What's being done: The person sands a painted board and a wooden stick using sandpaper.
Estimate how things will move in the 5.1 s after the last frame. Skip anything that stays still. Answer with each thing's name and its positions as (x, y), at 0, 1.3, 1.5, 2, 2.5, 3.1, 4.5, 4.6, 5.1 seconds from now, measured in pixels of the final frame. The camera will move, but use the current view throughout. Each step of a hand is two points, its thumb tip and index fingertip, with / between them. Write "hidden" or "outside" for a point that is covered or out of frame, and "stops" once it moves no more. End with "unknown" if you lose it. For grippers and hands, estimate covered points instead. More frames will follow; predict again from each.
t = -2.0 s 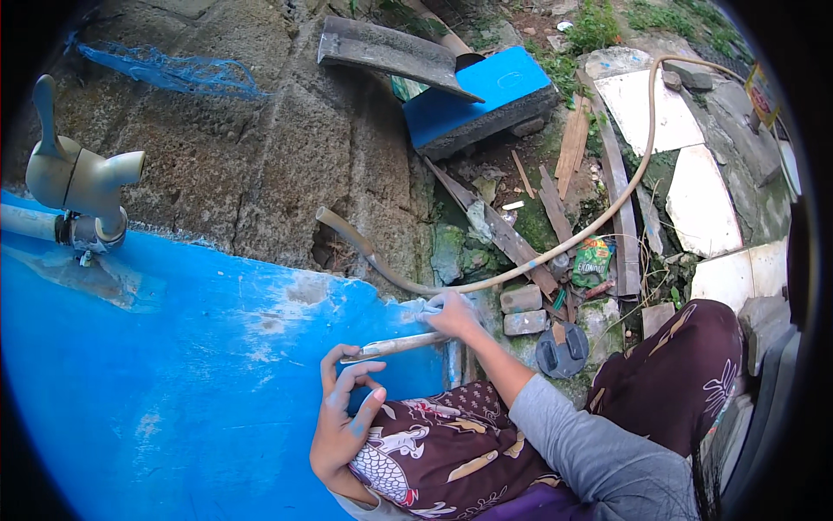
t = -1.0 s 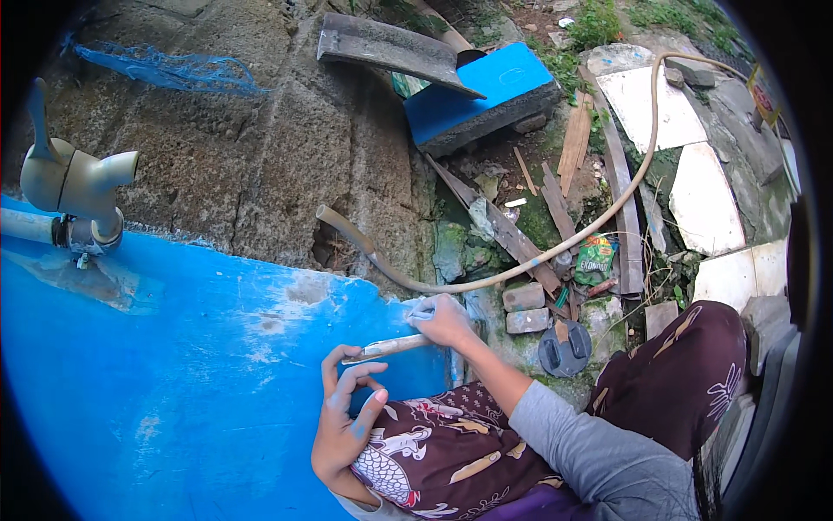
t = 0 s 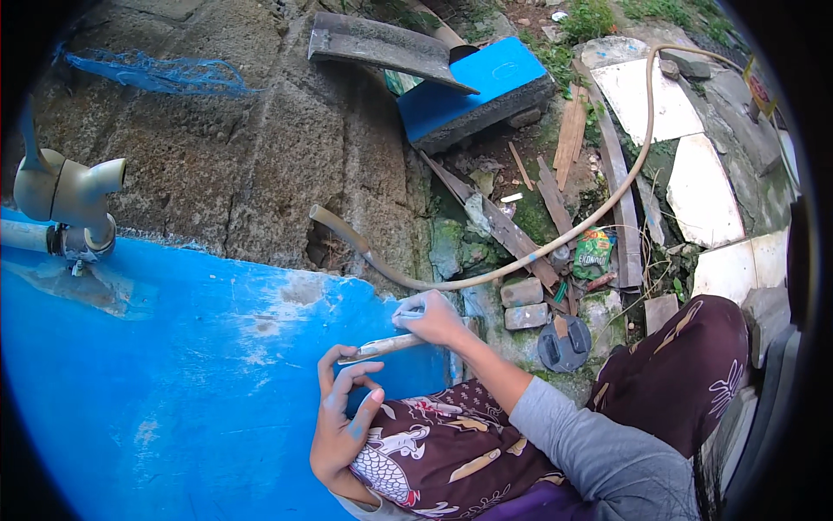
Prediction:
small folded piece of sandpaper: (405, 315) (413, 316) (390, 315) (399, 318) (392, 316) (384, 316) (368, 327) (376, 316) (399, 309)
right hand: (393, 319)/(396, 317) (408, 319)/(413, 314) (385, 322)/(386, 320) (390, 324)/(392, 323) (388, 323)/(391, 318) (378, 325)/(379, 320) (373, 330)/(377, 328) (372, 324)/(377, 320) (386, 320)/(391, 320)

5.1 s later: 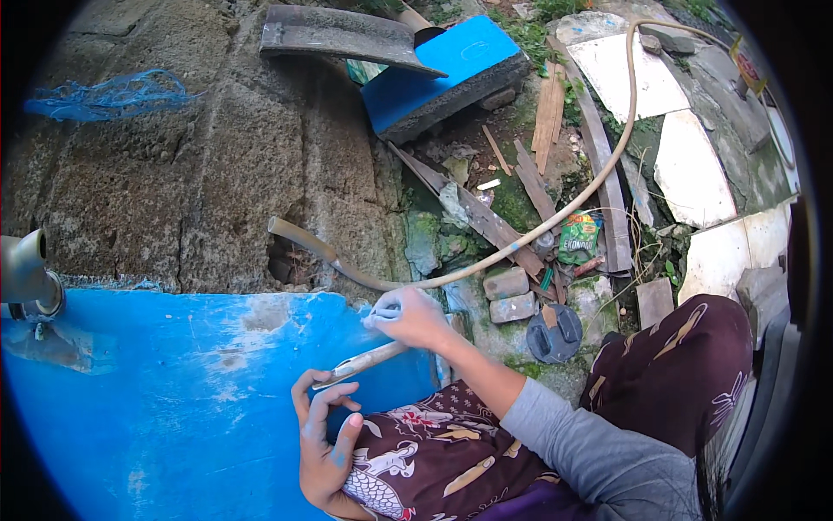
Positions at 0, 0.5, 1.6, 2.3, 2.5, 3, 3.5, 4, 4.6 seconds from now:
small folded piece of sandpaper: (380, 314) (384, 321) (385, 302) (346, 332) (359, 323) (379, 315) (404, 327) (390, 323) (402, 321)
left hand: (360, 411)/(351, 386) (362, 415)/(350, 392) (356, 426)/(340, 392) (364, 414)/(343, 369) (364, 413)/(325, 358) (358, 406)/(314, 357) (362, 408)/(322, 370) (353, 434)/(315, 387) (351, 450)/(317, 401)
right hand: (367, 328)/(372, 326) (376, 328)/(383, 325) (371, 308)/(375, 309) (335, 342)/(347, 331) (344, 333)/(356, 326) (371, 319)/(375, 318) (400, 328)/(408, 322) (382, 328)/(387, 325) (396, 326)/(401, 323)

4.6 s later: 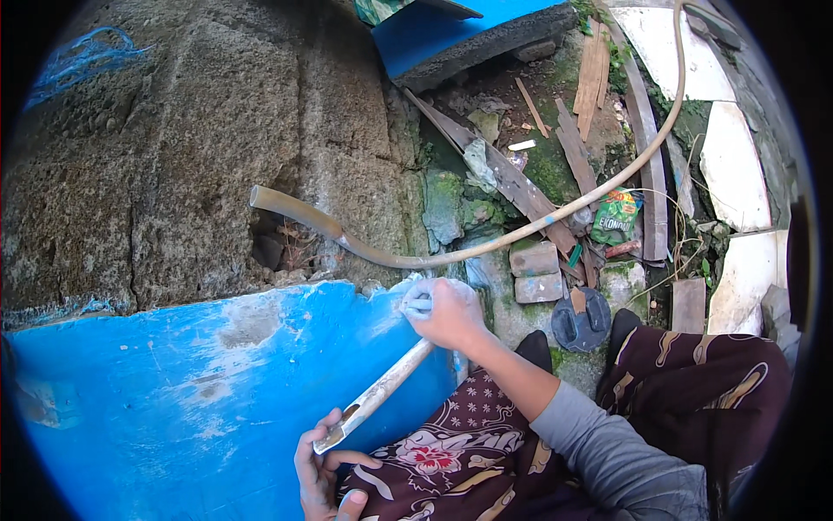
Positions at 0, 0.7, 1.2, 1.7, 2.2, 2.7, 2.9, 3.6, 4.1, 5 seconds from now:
small folded piece of sandpaper: (415, 305) (381, 331) (384, 316) (399, 307) (390, 315) (388, 318) (412, 308) (396, 312) (385, 320) (405, 310)
left hand: (363, 487)/(319, 417) (364, 488)/(316, 418) (365, 485)/(313, 419) (364, 485)/(311, 417) (363, 487)/(310, 419) (362, 486)/(310, 419) (364, 485)/(313, 419) (347, 479)/(305, 416) (362, 485)/(309, 419) (361, 483)/(310, 418)
right hand: (408, 310)/(414, 306) (367, 340)/(379, 337) (375, 326)/(391, 313) (389, 316)/(401, 306) (380, 327)/(396, 316) (382, 328)/(393, 316) (396, 321)/(412, 313) (385, 328)/(400, 313) (382, 332)/(392, 315) (393, 323)/(405, 310)

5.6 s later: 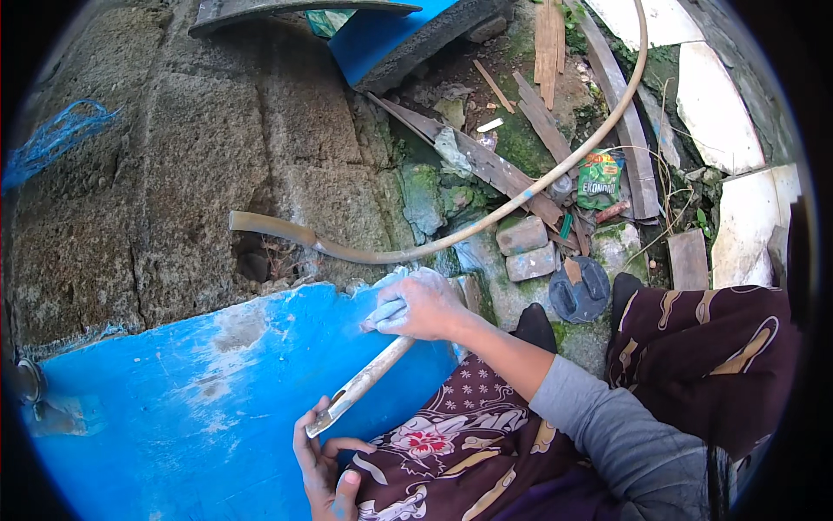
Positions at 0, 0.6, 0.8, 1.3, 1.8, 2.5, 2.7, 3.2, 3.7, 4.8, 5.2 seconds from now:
small folded piece of sandpaper: (379, 315) (394, 305) (403, 297) (395, 297) (379, 312) (390, 307) (399, 298) (392, 300) (375, 312) (369, 325) (374, 320)
right hand: (380, 323)/(387, 310) (384, 319)/(396, 306) (392, 310)/(403, 297) (390, 310)/(404, 297) (377, 322)/(388, 309) (380, 318)/(393, 310) (384, 310)/(400, 300) (379, 309)/(398, 301) (364, 320)/(386, 309) (365, 337)/(379, 322) (367, 336)/(383, 318)

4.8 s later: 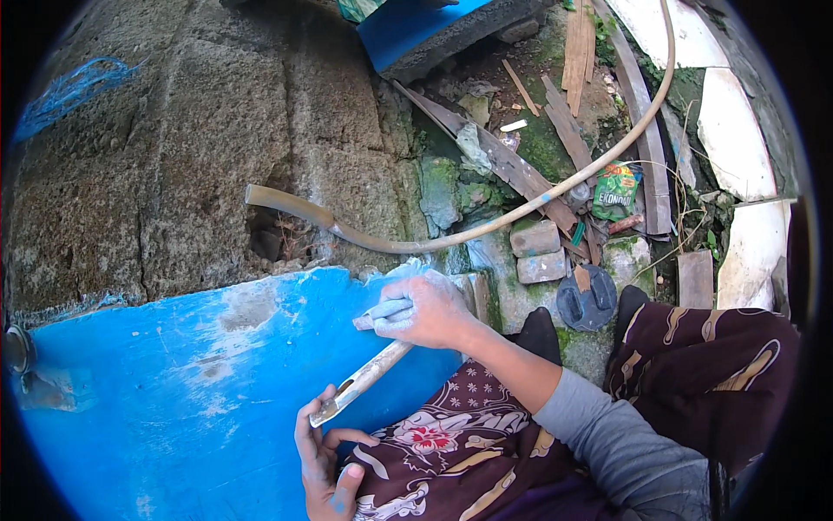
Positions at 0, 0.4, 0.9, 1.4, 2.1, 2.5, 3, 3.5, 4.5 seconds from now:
small folded piece of sandpaper: (377, 314) (383, 310) (386, 303) (392, 300) (424, 287) (413, 291) (401, 297) (398, 298) (405, 296)
right hand: (373, 326)/(388, 312) (375, 325)/(392, 308) (381, 311)/(397, 301) (392, 308)/(406, 296) (415, 302)/(422, 289) (407, 300)/(417, 292) (393, 311)/(402, 298) stops

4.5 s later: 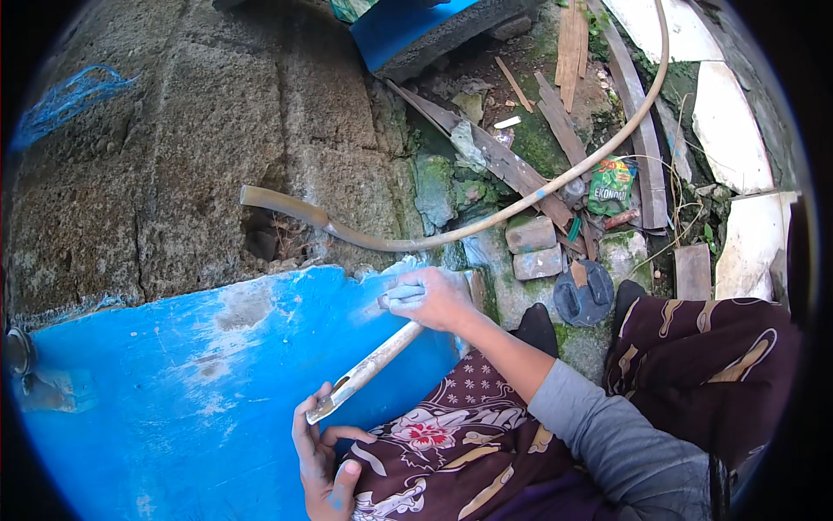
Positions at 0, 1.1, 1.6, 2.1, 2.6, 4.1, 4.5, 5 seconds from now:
small folded piece of sandpaper: (398, 294) (420, 288) (420, 287) (427, 287) (418, 288) (406, 285) (419, 282) (425, 283)
right hand: (382, 308)/(398, 299) (409, 300)/(419, 285) (410, 300)/(420, 283) (413, 297)/(427, 283) (405, 299)/(419, 285) (393, 298)/(405, 285) (403, 293)/(421, 283) (408, 291)/(424, 285)

